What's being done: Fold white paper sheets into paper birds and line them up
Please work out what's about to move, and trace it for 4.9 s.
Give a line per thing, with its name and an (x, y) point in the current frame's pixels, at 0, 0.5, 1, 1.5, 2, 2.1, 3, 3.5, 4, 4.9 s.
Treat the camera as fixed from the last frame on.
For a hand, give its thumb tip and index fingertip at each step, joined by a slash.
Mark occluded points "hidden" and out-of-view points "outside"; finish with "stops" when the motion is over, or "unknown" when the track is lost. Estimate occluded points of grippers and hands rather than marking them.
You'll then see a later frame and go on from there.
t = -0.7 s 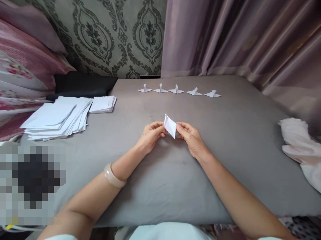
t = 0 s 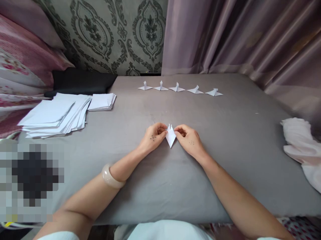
left hand: (167, 132)/(168, 129) (162, 137)/(169, 136) (166, 134)/(166, 136) (166, 134)/(166, 136) (166, 134)/(164, 137) (166, 135)/(165, 138) (164, 134)/(167, 136) (163, 144)/(166, 141) (156, 136)/(164, 138) (163, 139)/(166, 137)
right hand: (176, 132)/(174, 132) (177, 140)/(170, 135) (175, 134)/(173, 139) (173, 135)/(172, 137) (174, 134)/(174, 139) (174, 134)/(174, 139) (174, 135)/(172, 135) (176, 141)/(168, 136) (181, 141)/(173, 141) (175, 140)/(170, 140)

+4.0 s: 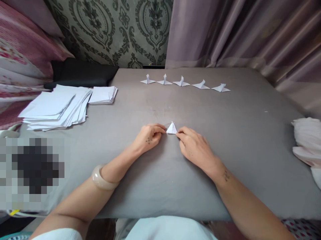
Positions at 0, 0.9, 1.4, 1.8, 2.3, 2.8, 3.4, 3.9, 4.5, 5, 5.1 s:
white folded paper bird: (172, 129) (172, 132) (171, 133) (171, 134) (171, 131) (168, 129) stops
left hand: (158, 133)/(166, 134) (165, 136)/(169, 134) (167, 137)/(168, 137) (169, 137)/(168, 137) (167, 135)/(168, 129) (166, 128)/(167, 129) (164, 126)/(161, 129) (165, 126)/(160, 130) (164, 128)/(160, 130) (165, 130)/(165, 123) (165, 130)/(164, 123)
right hand: (184, 138)/(176, 138) (178, 137)/(173, 137) (176, 136)/(179, 132) (177, 136)/(177, 133) (174, 133)/(172, 133) (170, 129)/(170, 132) (167, 126)/(168, 129) (169, 127)/(169, 129) (170, 128)/(169, 128) (177, 128)/(173, 122) (177, 126)/(174, 121)

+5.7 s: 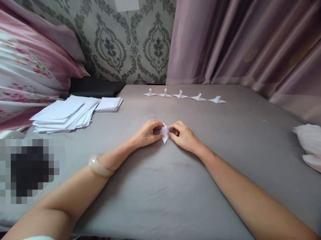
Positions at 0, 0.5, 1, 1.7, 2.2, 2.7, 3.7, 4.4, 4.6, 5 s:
white folded paper bird: (165, 133) (164, 133) (164, 134) (165, 132) (165, 131) (164, 131) (166, 131) (165, 127) (163, 120) (169, 124)
left hand: (164, 135)/(164, 129) (161, 132)/(161, 135) (157, 135)/(163, 132) (160, 132)/(164, 133) (161, 134)/(161, 135) (162, 133)/(159, 137) (161, 138)/(166, 139) (163, 128)/(163, 130) (160, 119)/(160, 123) (167, 126)/(166, 120)
right hand: (170, 134)/(168, 132) (172, 135)/(170, 136) (172, 136)/(169, 133) (170, 138)/(167, 136) (167, 133)/(168, 136) (167, 132)/(169, 137) (172, 137)/(166, 138) (178, 129)/(174, 128) (171, 128)/(173, 123) (169, 124)/(169, 127)

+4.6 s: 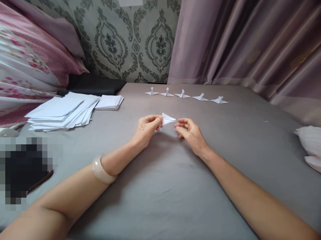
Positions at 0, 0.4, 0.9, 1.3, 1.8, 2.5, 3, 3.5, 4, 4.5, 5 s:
white folded paper bird: (167, 119) (174, 124) (172, 131) (172, 131) (172, 131) (172, 131) (172, 131) (172, 132) (172, 132) (172, 135) (173, 135)
left hand: (164, 119)/(164, 123) (171, 126)/(170, 119) (169, 134)/(170, 133) (170, 135)/(170, 133) (169, 135)/(170, 134) (170, 135)/(169, 136) (169, 133)/(168, 136) (169, 134)/(167, 136) (168, 134)/(168, 133) (162, 135)/(168, 134) (170, 137)/(169, 137)
right hand: (175, 128)/(177, 123) (174, 124)/(173, 127) (175, 132)/(175, 129) (173, 135)/(174, 131) (173, 136)/(174, 130) (173, 135)/(175, 137) (174, 133)/(179, 138) (173, 134)/(180, 139) (175, 134)/(178, 135) (180, 140)/(175, 142) (175, 141)/(178, 135)

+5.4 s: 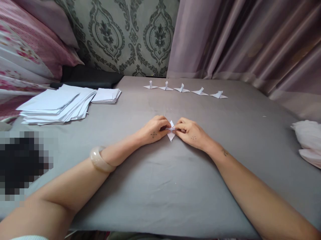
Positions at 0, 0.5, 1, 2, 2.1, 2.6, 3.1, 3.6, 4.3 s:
left hand: (170, 131)/(170, 129) (168, 128)/(167, 130) (172, 126)/(171, 128) (161, 129)/(167, 124) (160, 127)/(167, 121) (173, 129)/(171, 129) (173, 127)/(170, 131) (172, 127)/(168, 132) (172, 126)/(172, 129)
right hand: (175, 131)/(172, 134) (173, 129)/(174, 132) (172, 128)/(173, 132) (184, 125)/(179, 123) (184, 125)/(180, 122) (183, 125)/(178, 124) (179, 126)/(175, 127) (172, 120)/(174, 128) (175, 125)/(174, 127)

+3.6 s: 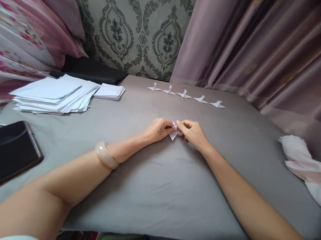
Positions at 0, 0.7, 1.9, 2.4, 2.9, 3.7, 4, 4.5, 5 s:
white folded paper bird: (174, 132) (173, 132) (174, 132) (174, 132) (174, 133) (173, 130) (170, 127) (173, 124) (171, 127)
left hand: (175, 130)/(170, 134) (175, 128)/(175, 131) (176, 128)/(176, 130) (177, 128)/(177, 130) (176, 128)/(175, 130) (170, 129)/(166, 132) (168, 128)/(166, 127) (166, 129)/(169, 131) (171, 129)/(171, 123)
right hand: (177, 123)/(177, 130) (178, 127)/(177, 130) (176, 128)/(178, 131) (177, 127)/(180, 132) (179, 130)/(176, 131) (185, 125)/(179, 121) (187, 124)/(182, 119) (185, 125)/(181, 121) (175, 128)/(173, 128)

